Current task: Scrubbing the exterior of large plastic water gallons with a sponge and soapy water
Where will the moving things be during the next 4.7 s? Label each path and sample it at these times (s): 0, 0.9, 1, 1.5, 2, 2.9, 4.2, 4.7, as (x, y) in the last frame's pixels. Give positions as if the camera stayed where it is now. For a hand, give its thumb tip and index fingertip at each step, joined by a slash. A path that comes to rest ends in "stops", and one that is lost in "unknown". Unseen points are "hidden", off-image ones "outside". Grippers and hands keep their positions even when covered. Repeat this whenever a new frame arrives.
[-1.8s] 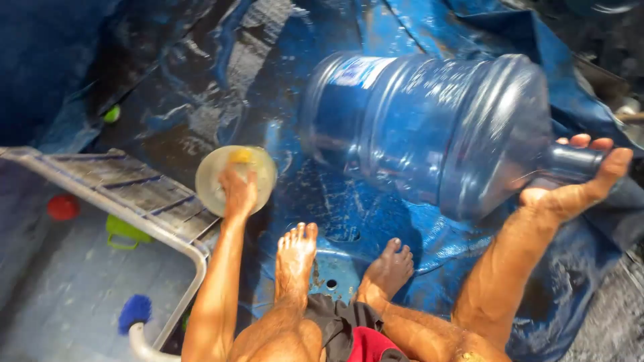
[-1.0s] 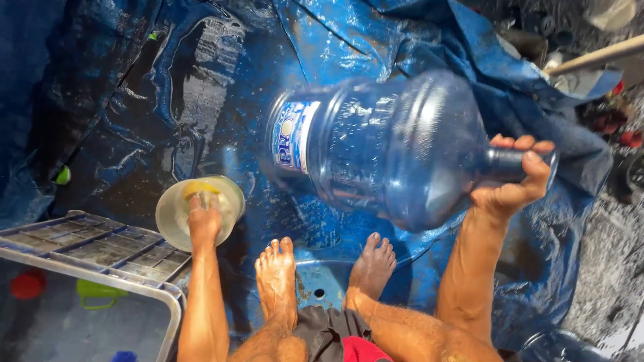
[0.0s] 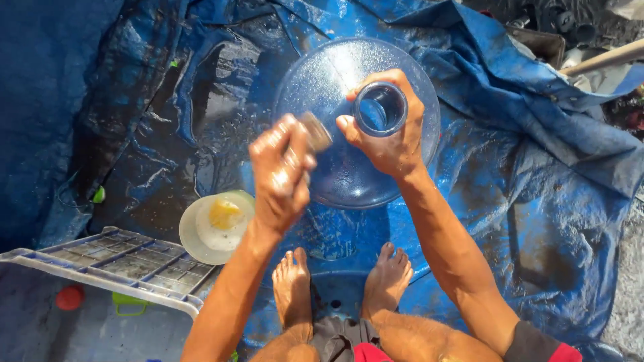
large blue plastic water jug: (354, 123) (364, 141) (360, 137) (362, 143) (358, 160) (363, 166) (355, 160) (351, 153)
small brown and white scrubber: (313, 133) (334, 171) (357, 204) (326, 154) (311, 103) (339, 121) (292, 138) (290, 130)
left hand: (297, 156)/(308, 130) (324, 235)/(331, 171) (354, 225)/(361, 206) (311, 198)/(321, 152) (293, 130)/(311, 99) (351, 140)/(345, 94) (317, 147)/(287, 107) (311, 137)/(278, 84)
right hand: (339, 115)/(361, 94) (352, 152)/(373, 135) (350, 139)/(368, 123) (341, 160)/(355, 139) (347, 212)/(361, 188) (340, 213)/(359, 195) (379, 200)/(396, 178) (396, 175)/(418, 152)

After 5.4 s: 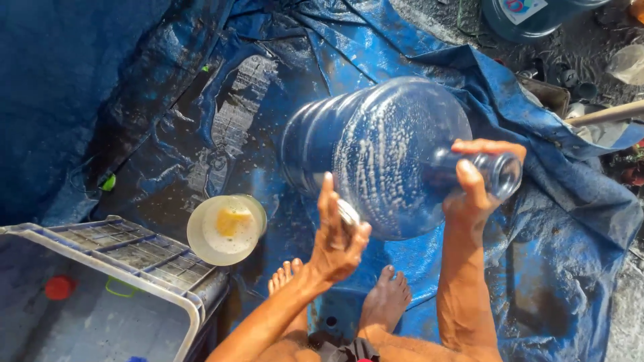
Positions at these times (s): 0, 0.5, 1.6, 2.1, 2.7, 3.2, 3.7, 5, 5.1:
large blue plastic water jug: (382, 159) (384, 181) (369, 163) stops
small brown and white scrubber: (347, 218) (345, 198) (308, 163) (347, 197) (283, 167) (322, 230) (340, 180) (330, 156) (373, 220)
left hand: (363, 225)/(333, 190) (345, 194)/(331, 157) (302, 181)/(309, 165) (342, 218)/(353, 202) (287, 185)/(282, 170) (323, 242)/(320, 240) (340, 217)/(349, 201) (328, 177)/(329, 155) (372, 233)/(380, 223)
right hand: (463, 166)/(487, 154) (394, 212)/(410, 188) (354, 182)/(366, 141) (355, 179)/(367, 140) (355, 178)/(369, 141) (357, 175)/(374, 137) (356, 175)/(372, 138) (359, 173)/(381, 135) (358, 177)/(378, 137)

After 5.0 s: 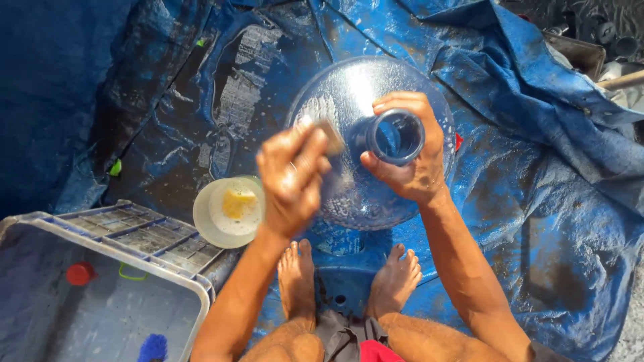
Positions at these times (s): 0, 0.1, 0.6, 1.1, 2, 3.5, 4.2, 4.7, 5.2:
large blue plastic water jug: (366, 143) (366, 142) (368, 141) (369, 150) (361, 154) (407, 134) (410, 115) (412, 125) (400, 138)
small brown and white scrubber: (326, 139) (375, 206) (329, 163) (362, 201) (297, 132) (337, 126) (346, 129) (344, 140) (354, 200)
left hand: (326, 162)/(325, 137) (375, 220)/(383, 209) (320, 183)/(326, 160) (356, 224)/(367, 205) (295, 154)/(293, 128) (331, 151)/(331, 128) (338, 153)/(337, 131) (334, 162)/(332, 135) (357, 221)/(356, 205)
right hand: (357, 157)/(381, 112) (357, 161)/(378, 114) (359, 152)/(386, 104) (360, 161)/(375, 115) (336, 182)/(344, 142) (460, 134)/(487, 118) (476, 97)/(512, 89) (482, 112)/(509, 100) (448, 133)/(465, 111)

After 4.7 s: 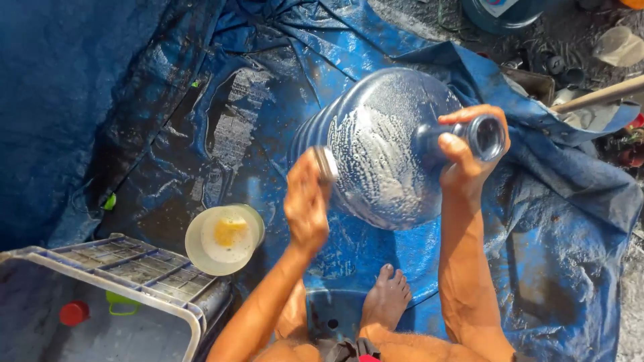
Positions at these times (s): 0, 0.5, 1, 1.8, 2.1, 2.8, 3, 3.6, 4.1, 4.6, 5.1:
large blue plastic water jug: (382, 149) (372, 161) (334, 180) (333, 177) (353, 154) (360, 147) (359, 149) (352, 164) (359, 174) (341, 204) (336, 198)
small brown and white scrubber: (325, 164) (336, 217) (283, 172) (313, 196) (323, 170) (336, 157) (308, 151) (359, 227) (308, 159) (339, 152) (336, 148)
left hand: (317, 185)/(314, 160) (340, 238)/(338, 222) (282, 189)/(280, 170) (314, 220)/(327, 204) (317, 203)/(332, 173) (336, 180)/(342, 160) (327, 194)/(338, 181) (350, 244)/(367, 228) (305, 177)/(309, 159) (332, 171)/(341, 152) (336, 170)/(340, 148)
right hand: (438, 135)/(460, 126) (412, 155)/(425, 136) (316, 199)/(317, 174) (320, 187)/(335, 152) (352, 156)/(371, 119) (354, 151)/(372, 113) (351, 138)/(371, 123) (352, 183)/(369, 157) (358, 205)/(368, 181) (311, 255)/(316, 234) (339, 225)/(359, 206)

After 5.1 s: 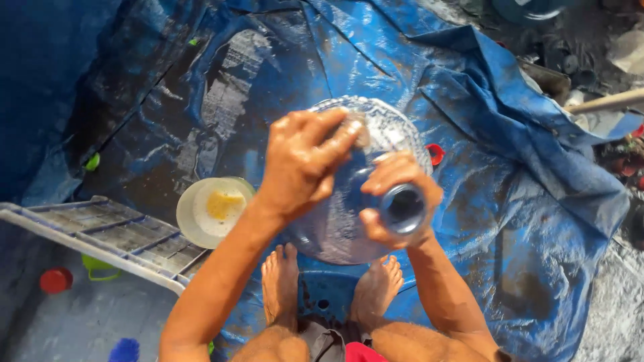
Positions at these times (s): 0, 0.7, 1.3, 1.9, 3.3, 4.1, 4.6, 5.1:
large blue plastic water jug: (352, 183) (374, 157) (377, 177) (386, 173) (379, 169) (376, 167) (373, 155) (369, 163)
small brown and white scrubber: (355, 130) (363, 202) (345, 111) (355, 130) (347, 185) (324, 163) (340, 191) (342, 190)
left hand: (353, 153)/(360, 130) (354, 229)/(365, 203) (337, 131)/(340, 104) (348, 152)/(355, 127) (361, 203)/(339, 159) (340, 175)/(317, 130) (359, 206)/(331, 149) (354, 211)/(331, 151)
right hand: (354, 212)/(376, 193) (458, 171)/(480, 154) (457, 200)/(477, 182) (458, 190)/(477, 173) (489, 159)/(510, 153) (457, 171)/(465, 154) (467, 154)/(473, 140) (452, 168)/(460, 151)

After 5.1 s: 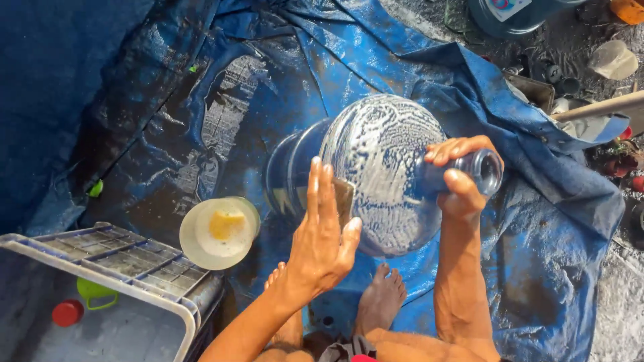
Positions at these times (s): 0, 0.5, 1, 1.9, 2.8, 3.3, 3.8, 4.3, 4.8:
large blue plastic water jug: (367, 175) (365, 179) (369, 169) (372, 168) (381, 147) (379, 172) (379, 173) (381, 176) (390, 161)
small brown and white scrubber: (342, 202) (331, 180) (331, 154) (332, 133) (350, 206) (349, 210) (324, 162) (324, 149) (378, 225)
left hand: (355, 223)/(330, 166) (330, 194)/(327, 160) (339, 168)/(320, 121) (349, 150)/(320, 98) (362, 214)/(341, 180) (355, 219)/(337, 181) (338, 179)/(316, 125) (337, 157)/(303, 106) (379, 232)/(381, 205)
right hand: (447, 177)/(454, 160) (441, 182)/(451, 165) (445, 166)/(458, 155) (460, 165)/(473, 156) (439, 141)/(459, 135) (454, 185)/(476, 176) (442, 190)/(464, 178) (377, 189)/(393, 180) (386, 183)/(405, 157)

